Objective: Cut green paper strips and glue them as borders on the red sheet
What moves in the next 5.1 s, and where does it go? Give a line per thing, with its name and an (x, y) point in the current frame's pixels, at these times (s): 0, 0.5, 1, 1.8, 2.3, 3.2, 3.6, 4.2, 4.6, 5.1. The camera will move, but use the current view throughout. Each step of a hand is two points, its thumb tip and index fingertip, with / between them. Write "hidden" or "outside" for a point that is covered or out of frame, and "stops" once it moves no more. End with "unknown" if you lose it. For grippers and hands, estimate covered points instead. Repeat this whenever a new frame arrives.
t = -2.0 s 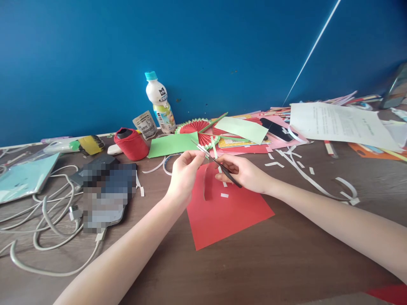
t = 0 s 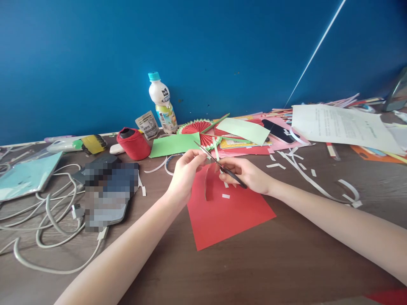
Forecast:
black-handled scissors: (222, 167) (221, 167) (223, 164) (241, 146) (246, 144) stops
long light green paper strip: (218, 156) (218, 156) (218, 156) (218, 156) (218, 156) (218, 156) (218, 156) (218, 156) (223, 177) (223, 176)
short white tape piece: (205, 152) (203, 152) (206, 152) (209, 156) (217, 163) (220, 176) (222, 171) (222, 160) (219, 171) (221, 174)
left hand: (207, 155)/(205, 162) (203, 151)/(204, 158) (203, 148)/(205, 156) (205, 153)/(206, 162) (215, 159)/(215, 169) (220, 168)/(217, 179) (218, 174)/(217, 182) (206, 161)/(207, 167) (212, 178)/(216, 165) (208, 174)/(210, 161)
right hand: (218, 179)/(217, 174) (217, 182)/(218, 172) (220, 177)/(217, 163) (245, 153)/(241, 139) (229, 154)/(222, 159) (222, 172)/(225, 179) (224, 175)/(226, 179) (226, 163)/(223, 164) (228, 172)/(220, 173) (229, 175)/(222, 177)

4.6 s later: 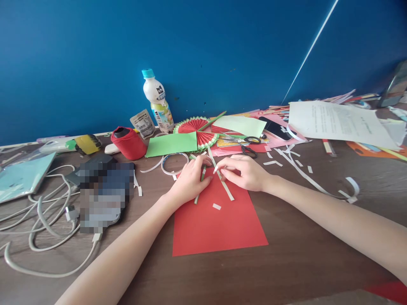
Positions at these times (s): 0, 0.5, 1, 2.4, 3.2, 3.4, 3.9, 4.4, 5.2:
long light green paper strip: (219, 175) (219, 175) (217, 170) (234, 186) stops
short white tape piece: (216, 169) (217, 173) (217, 170) (218, 177) (217, 162) (215, 164) (211, 160) (205, 155) (216, 160)
left hand: (209, 177)/(212, 164) (205, 173)/(206, 159) (203, 172)/(203, 158) (207, 172)/(205, 159) (199, 165)/(199, 154) (201, 161)/(199, 151) (210, 165)/(203, 154) (205, 158)/(193, 150) (201, 165)/(195, 155)
right hand: (224, 171)/(216, 171) (225, 174)/(218, 175) (227, 172)/(215, 173) (217, 175)/(221, 179) (222, 166)/(219, 161) (219, 168)/(216, 164) (218, 167)/(212, 163) (215, 156)/(212, 159) (219, 162)/(223, 165)

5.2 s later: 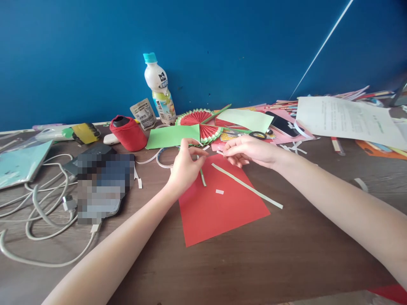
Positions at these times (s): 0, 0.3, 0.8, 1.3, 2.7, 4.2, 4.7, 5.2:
short white tape piece: (220, 153) (218, 163) (217, 166) (218, 167) (219, 168) (215, 156) stops
left hand: (204, 158)/(198, 147) (203, 163)/(204, 154) (205, 165)/(206, 156) (205, 164)/(207, 154) (201, 169)/(212, 159) (201, 169)/(214, 158) (201, 169)/(215, 163) (200, 168)/(214, 159)
right hand: (223, 156)/(228, 158) (222, 166)/(224, 168) (223, 167)/(223, 169) (223, 167)/(222, 171) (224, 171)/(228, 170) (223, 160)/(226, 160) (217, 152)/(216, 152) (218, 158)/(218, 159)

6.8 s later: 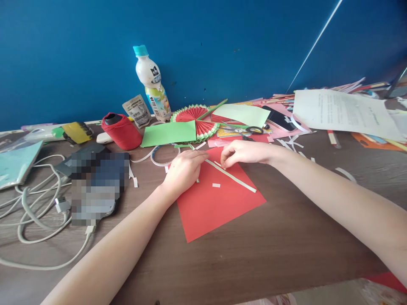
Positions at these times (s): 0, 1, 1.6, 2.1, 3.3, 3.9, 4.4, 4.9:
left hand: (195, 161)/(209, 158) (200, 166)/(217, 166) (205, 167)/(217, 169) (204, 167)/(216, 170) (206, 172)/(219, 170) (207, 170)/(218, 172) (205, 170)/(219, 172) (199, 168)/(219, 163)
right hand: (223, 167)/(224, 171) (223, 170)/(224, 172) (222, 171)/(224, 172) (224, 171)/(228, 172) (225, 172)/(227, 173) (227, 177)/(233, 174) (218, 170)/(230, 167) (225, 173)/(231, 169)

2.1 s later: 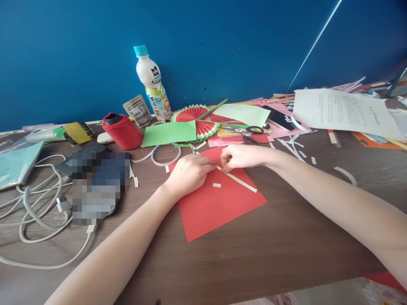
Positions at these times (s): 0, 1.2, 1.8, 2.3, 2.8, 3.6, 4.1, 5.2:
long light green paper strip: (229, 175) (229, 174) (230, 175) (229, 173) (228, 174) (225, 176) (233, 172) (206, 149)
left hand: (205, 167)/(216, 169) (207, 171)/(220, 169) (208, 170)/(218, 171) (205, 169)/(219, 172) (199, 168)/(219, 163) (195, 158)/(196, 150) (201, 155)/(203, 146) (203, 154)/(199, 144)
right hand: (224, 171)/(229, 171) (225, 172)/(227, 173) (227, 176)/(233, 173) (219, 169)/(230, 167) (225, 173)/(231, 168) (216, 154)/(207, 157) (213, 153)/(211, 152) (217, 145)/(215, 144)

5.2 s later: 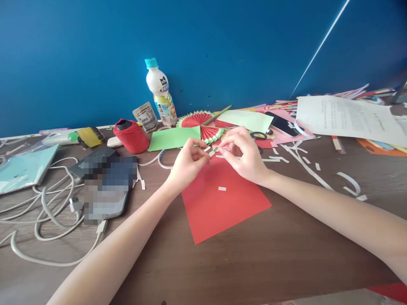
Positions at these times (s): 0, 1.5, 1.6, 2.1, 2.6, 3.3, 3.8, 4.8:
long white tape backing strip: hidden hidden hidden hidden hidden (221, 157) (241, 158) (243, 157)
left hand: (209, 158)/(205, 149) (208, 163)/(219, 150) (208, 163)/(218, 149) (208, 163)/(219, 149) (208, 163)/(219, 149) (208, 160)/(216, 148) (210, 156)/(212, 142) (201, 161)/(206, 152)
right hand: (222, 151)/(220, 150) (219, 159)/(218, 162) (220, 158)/(219, 162) (220, 159)/(218, 162) (219, 158)/(218, 163) (224, 148)/(223, 152) (248, 131)/(242, 129) (228, 145)/(224, 144)

